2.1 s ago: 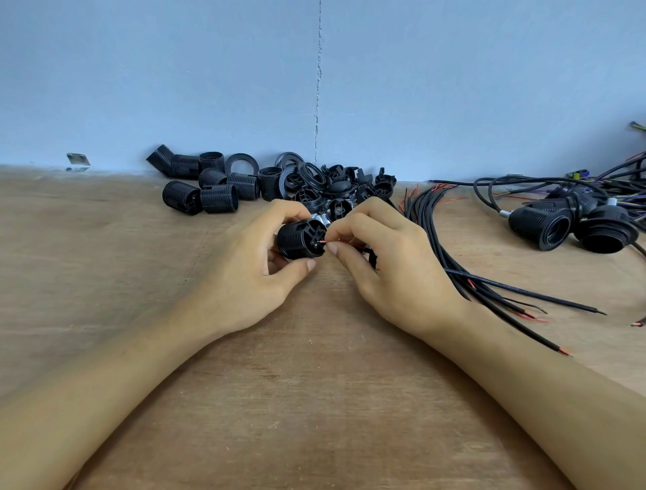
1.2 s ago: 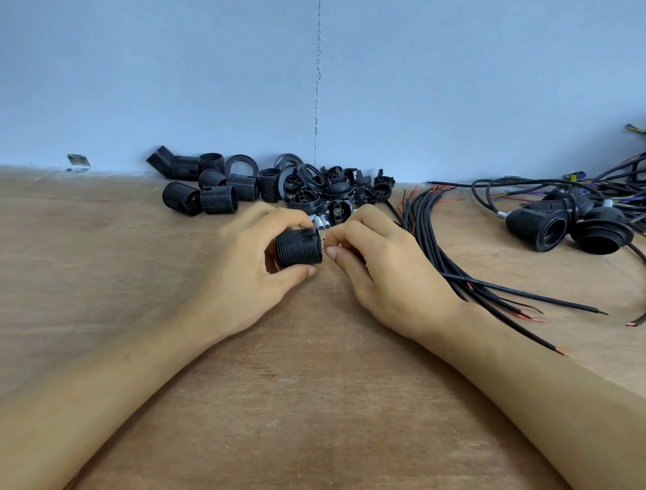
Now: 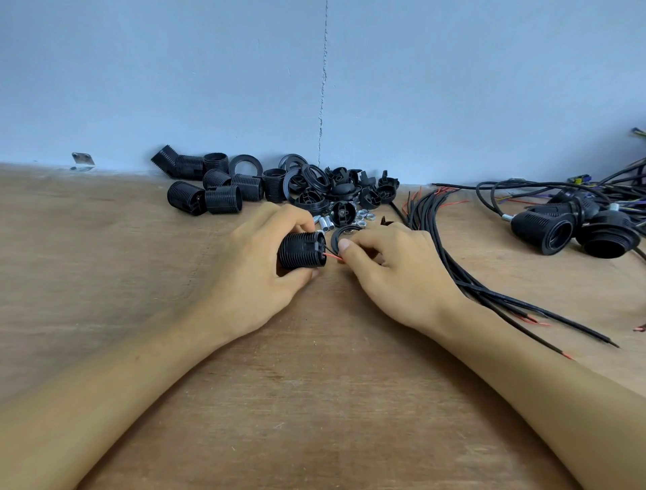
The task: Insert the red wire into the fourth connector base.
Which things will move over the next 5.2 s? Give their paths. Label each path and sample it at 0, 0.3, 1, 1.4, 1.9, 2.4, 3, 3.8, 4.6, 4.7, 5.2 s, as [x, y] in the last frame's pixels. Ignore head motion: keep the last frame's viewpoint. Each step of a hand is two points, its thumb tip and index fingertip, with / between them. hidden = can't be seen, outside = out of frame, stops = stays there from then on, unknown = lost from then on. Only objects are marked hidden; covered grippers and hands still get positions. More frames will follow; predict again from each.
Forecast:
left hand: [316, 269]/[313, 235] [314, 271]/[314, 236] [322, 271]/[304, 236] [321, 269]/[306, 238] [326, 273]/[313, 238] [320, 272]/[314, 237] [319, 269]/[314, 235] [327, 269]/[313, 236] [328, 272]/[315, 239] [329, 272]/[316, 239] [318, 268]/[310, 238]
right hand: [346, 237]/[364, 271] [338, 247]/[339, 269] [333, 241]/[327, 242] [338, 245]/[329, 241] [347, 248]/[333, 244] [344, 247]/[331, 245] [336, 247]/[330, 247] [341, 241]/[342, 244] [344, 247]/[340, 248] [344, 247]/[340, 249] [338, 248]/[337, 252]

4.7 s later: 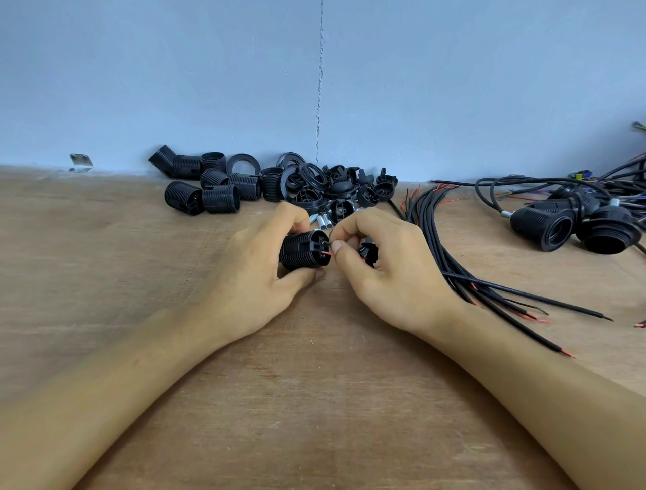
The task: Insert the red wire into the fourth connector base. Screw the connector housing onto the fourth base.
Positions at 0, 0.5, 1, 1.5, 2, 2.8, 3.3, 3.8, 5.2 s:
black base cap with metal stem: [368, 252] [365, 254] [363, 258] [367, 258] [373, 253] [368, 254] [366, 253] [370, 249] [350, 251]
black cable with red and black wires: [487, 283] [486, 284] [484, 279] [485, 280] [494, 287] [492, 282] [494, 275] [500, 286] [509, 293]
right hand: [341, 246]/[336, 247] [334, 246]/[334, 250] [333, 245]/[337, 253] [335, 248]/[334, 253] [334, 244]/[332, 253] [335, 247]/[337, 260] [334, 247]/[343, 263] [334, 230]/[329, 228] [342, 269]/[333, 232]

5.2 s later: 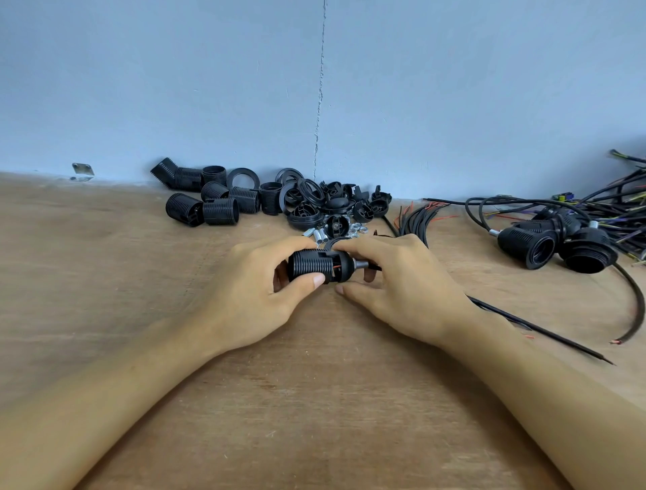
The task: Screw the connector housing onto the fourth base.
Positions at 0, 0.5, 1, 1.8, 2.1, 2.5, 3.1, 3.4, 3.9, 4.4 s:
black threaded socket housing: [311, 265] [311, 266] [314, 264] [311, 261] [310, 265] [307, 272] [311, 266] [328, 258] stops
black cable with red and black wires: [495, 309] [493, 305] [494, 306] [489, 303] [488, 305] [486, 304] [482, 302] [482, 297] [481, 287] [480, 288]
left hand: [318, 273]/[320, 249] [317, 268]/[324, 252] [312, 241]/[318, 261] [307, 238]/[314, 255] [310, 249]/[320, 259] [314, 259]/[324, 261] [310, 242]/[318, 256] [326, 234]/[322, 249] [342, 246]/[325, 257] [336, 248]/[324, 253]
right hand: [338, 283]/[330, 247] [343, 285]/[329, 257] [330, 281]/[331, 252] [329, 272]/[321, 240] [325, 280]/[319, 245] [323, 288]/[314, 249] [314, 291]/[318, 245] [298, 282]/[333, 241] [300, 280]/[345, 249] [299, 285]/[339, 217]

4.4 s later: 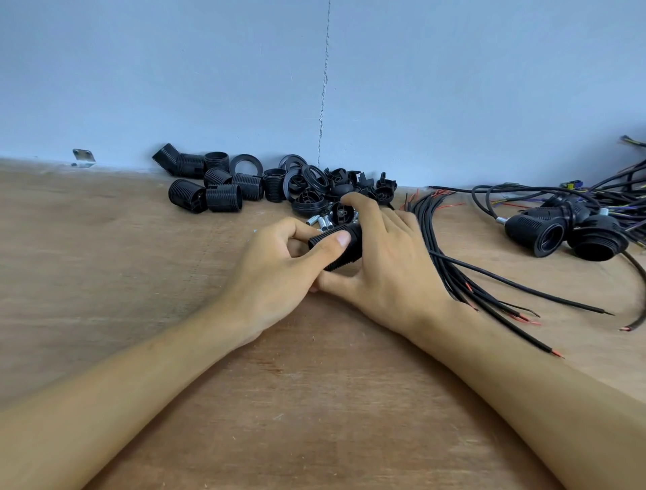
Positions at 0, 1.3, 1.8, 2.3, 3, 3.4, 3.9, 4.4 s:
black threaded socket housing: [336, 247] [311, 245] [313, 239] [319, 236] [364, 200] [362, 200] [341, 230] [336, 236]
black base cap with metal stem: hidden [332, 248] [331, 242] [346, 238] [384, 215] [384, 214] [368, 236] [362, 241]
black cable with red and black wires: [490, 274] [470, 274] [474, 274] [485, 270] [524, 280] [526, 280] [514, 278] [509, 276]
black plastic shade ring: [348, 235] [348, 235] [348, 235] [348, 235] [354, 233] [344, 229] [325, 231] [317, 226]
left hand: [343, 233]/[330, 239] [305, 206]/[310, 238] [307, 204]/[311, 232] [330, 236]/[319, 213] [373, 247]/[348, 228] [349, 247]/[342, 221] [308, 250]/[302, 223] [321, 236]/[320, 212]
right hand: [305, 271]/[345, 202] [314, 259]/[325, 253] [313, 255]/[323, 245] [324, 252]/[331, 214] [365, 209]/[369, 200] [363, 208]/[365, 202] [341, 245]/[346, 220] [337, 257]/[344, 222]

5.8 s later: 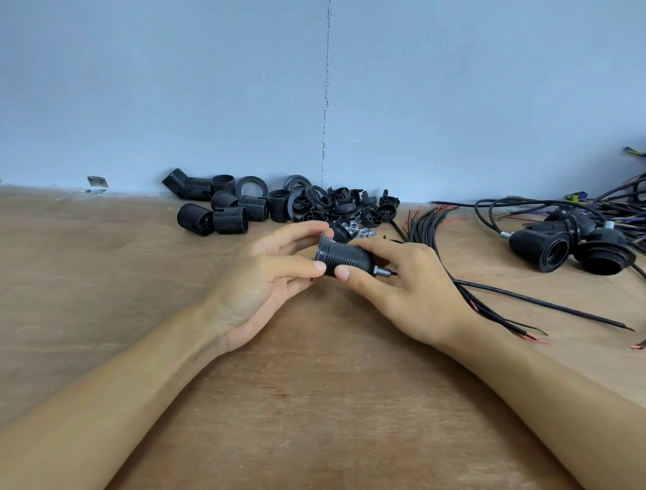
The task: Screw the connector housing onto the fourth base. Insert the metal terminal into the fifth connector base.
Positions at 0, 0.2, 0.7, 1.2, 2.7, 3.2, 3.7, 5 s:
black threaded socket housing: [340, 258] [344, 254] [334, 266] [348, 240] [338, 271] [385, 211] hidden [466, 217]
black base cap with metal stem: [365, 264] [369, 260] [360, 270] [373, 248] [361, 272] [406, 222] hidden [482, 229]
black cable with red and black wires: [511, 294] [513, 294] [509, 296] [516, 297] [511, 303] [546, 298] [592, 308] [551, 288]
black plastic shade ring: [323, 256] [325, 252] [317, 267] [333, 237] [322, 273] [376, 207] hidden [461, 215]
black domed base cap: [393, 249] [393, 249] [393, 249] [393, 249] [393, 249] [393, 249] [393, 249] [352, 247]
left hand: [325, 275]/[333, 234] [304, 226]/[308, 248] [290, 211]/[317, 237] [291, 212]/[321, 238] [308, 216]/[326, 229] [309, 231]/[317, 247] [316, 269]/[314, 283] [267, 263]/[288, 228]
right hand: [339, 269]/[342, 261] [344, 260]/[352, 259] [332, 276]/[336, 255] [348, 253]/[354, 230] [335, 271]/[338, 260] [380, 220]/[392, 200] [435, 225]/[434, 210] [344, 248]/[346, 222]

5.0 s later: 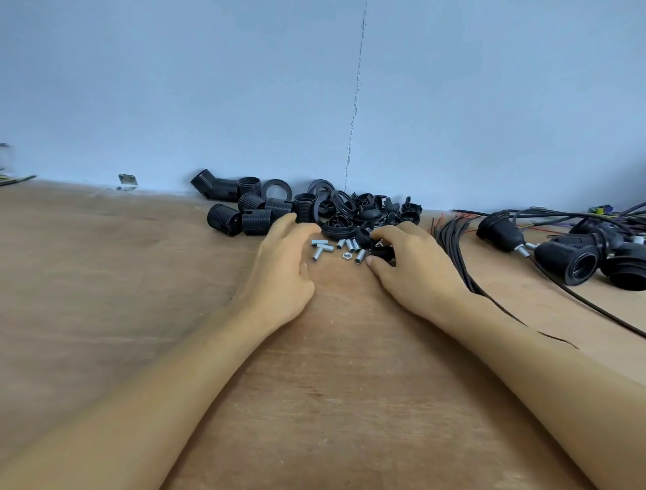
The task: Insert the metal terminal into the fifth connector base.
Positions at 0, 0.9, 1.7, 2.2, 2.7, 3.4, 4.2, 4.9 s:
black domed base cap: [382, 254] hidden [376, 255] [376, 255] [378, 255] [343, 258] [320, 253] [333, 250]
black plastic shade ring: hidden hidden [345, 201] [338, 233] stops
small threaded metal tube: [360, 256] [360, 256] [360, 256] [360, 256] [360, 256] [360, 256] [360, 256] [351, 269]
left hand: [294, 265]/[316, 231] [327, 265]/[329, 257] [342, 270]/[338, 267] [331, 267]/[341, 256] [334, 266]/[338, 247] [363, 268]/[354, 243] [330, 246]/[319, 238] [342, 270]/[342, 256]
right hand: [370, 254]/[371, 228] [344, 234]/[350, 212] [360, 208]/[361, 203] [361, 227]/[365, 213] [370, 251]/[377, 248] [367, 238]/[360, 243] [361, 258]/[356, 253] [357, 266]/[341, 244]

